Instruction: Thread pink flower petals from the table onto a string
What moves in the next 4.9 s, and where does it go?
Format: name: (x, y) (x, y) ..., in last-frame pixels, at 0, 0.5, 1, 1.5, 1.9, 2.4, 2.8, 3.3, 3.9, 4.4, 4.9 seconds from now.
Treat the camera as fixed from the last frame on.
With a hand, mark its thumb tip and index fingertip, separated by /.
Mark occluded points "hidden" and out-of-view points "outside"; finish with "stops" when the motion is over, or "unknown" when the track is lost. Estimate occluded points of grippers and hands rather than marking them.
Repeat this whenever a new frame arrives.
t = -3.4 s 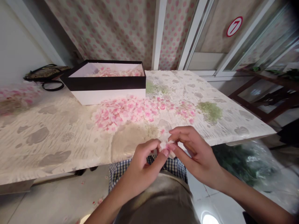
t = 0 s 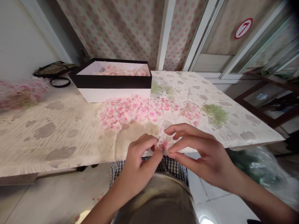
pink and white fabric blossom: (165, 146) (172, 151) (181, 149) (195, 139) (192, 153) (188, 178) (188, 181) (188, 189) (197, 183) (168, 197) (167, 194)
small sprig with a pink blossom: (162, 130) (162, 130) (162, 130) (162, 130) (171, 143) hidden hidden hidden (194, 207) (156, 192) (156, 188)
left hand: (163, 145)/(157, 159) (170, 153)/(163, 167) (167, 155)/(168, 159) (155, 139)/(162, 139) (164, 142)/(168, 143) (174, 168)/(183, 171) (176, 173)/(185, 179) (176, 177)/(186, 187) (179, 174)/(177, 185) (173, 160)/(172, 170) (170, 157)/(170, 168)
right hand: (174, 152)/(171, 155) (175, 157)/(180, 161) (182, 149)/(178, 148) (193, 138)/(197, 138) (190, 151)/(188, 152) (193, 168)/(185, 177) (192, 169)/(187, 184) (191, 173)/(191, 193) (192, 180)/(196, 185) (197, 122)/(195, 117) (198, 118)/(198, 120)

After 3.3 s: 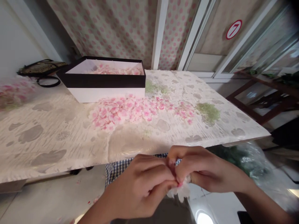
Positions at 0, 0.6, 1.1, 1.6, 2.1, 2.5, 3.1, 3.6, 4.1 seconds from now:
pink and white fabric blossom: (180, 188) (188, 182) (158, 199) (158, 195) (156, 192) (152, 183) (152, 190) (149, 195) (151, 192)
small sprig with a pink blossom: hidden (181, 209) (144, 195) (144, 192) (143, 191) hidden hidden hidden hidden
pink and white fabric petal: hidden hidden hidden hidden (198, 105) (172, 145) (174, 151) (170, 153) (171, 151)
left hand: (168, 177)/(178, 187) (169, 175)/(168, 185) (165, 161)/(164, 170) (161, 158)/(161, 169) (161, 152)/(160, 167) (168, 148)/(166, 149) (168, 150)/(165, 165) (169, 152)/(157, 168) (170, 152)/(161, 167)
right hand: (184, 172)/(182, 192) (184, 179)/(188, 184) (191, 121)/(189, 116) (192, 117)/(192, 118) (200, 106)/(201, 108) (176, 145)/(178, 144) (171, 153)/(175, 148) (173, 150)/(171, 138) (174, 150)/(172, 136)

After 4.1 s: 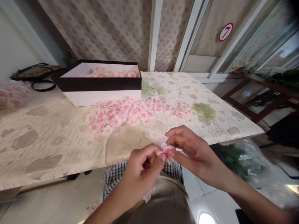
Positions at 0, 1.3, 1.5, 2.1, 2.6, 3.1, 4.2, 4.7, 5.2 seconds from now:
pink and white fabric blossom: (148, 195) (113, 163) hidden hidden hidden hidden (147, 199) (150, 204) (155, 205)
pink and white fabric petal: (167, 152) (124, 132) (127, 133) (137, 138) (156, 149) (160, 153) (173, 177) (174, 184) (175, 179)
left hand: (166, 153)/(157, 169) (123, 134)/(121, 141) (126, 136)/(123, 144) (132, 141)/(132, 149) (152, 153)/(152, 165) (157, 157)/(157, 169) (161, 169)/(165, 179) (164, 174)/(169, 184) (166, 176)/(174, 183)
right hand: (170, 151)/(168, 138) (165, 128)/(160, 129) (156, 130)/(153, 131) (160, 129)/(157, 129) (159, 161)/(162, 160) (163, 158)/(166, 161) (180, 169)/(177, 184) (180, 174)/(177, 189) (180, 172)/(178, 180)

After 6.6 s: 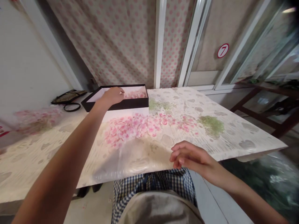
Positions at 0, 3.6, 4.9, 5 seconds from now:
left hand: (127, 84)/(126, 88) (101, 150)/(102, 142) (154, 162)/(149, 148) (153, 161)/(147, 148)
right hand: (179, 159)/(173, 153) (166, 140)/(164, 141) (158, 167)/(159, 170) (159, 166)/(161, 168)

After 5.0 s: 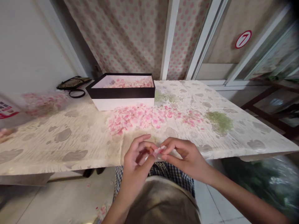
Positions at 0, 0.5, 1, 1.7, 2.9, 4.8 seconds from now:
pink and white fabric petal: (159, 151) (158, 152) (164, 151) (163, 151) (166, 152) (183, 145)
left hand: (156, 150)/(151, 137) (157, 151)/(153, 139) (140, 145)/(143, 141) (107, 134)/(110, 133) (131, 143)/(128, 146) (154, 158)/(157, 158)
right hand: (163, 156)/(165, 158) (163, 156)/(166, 158) (162, 153)/(164, 153) (162, 151)/(164, 152) (164, 154)/(162, 158) (185, 145)/(184, 145)

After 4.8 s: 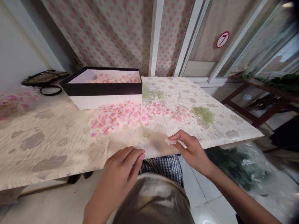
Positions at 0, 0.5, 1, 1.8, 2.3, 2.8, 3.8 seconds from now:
pink and white fabric petal: (171, 141) (169, 111) (168, 95) (171, 89) (163, 148) (161, 156) (166, 185)
small green plastic stem: hidden hidden hidden hidden (157, 163) (153, 171) hidden
left hand: (142, 158)/(145, 157) (115, 138)/(122, 135) (117, 139)/(123, 136) (117, 140)/(122, 137) (149, 166)/(157, 157) (157, 177)/(161, 166) (161, 177)/(161, 183)

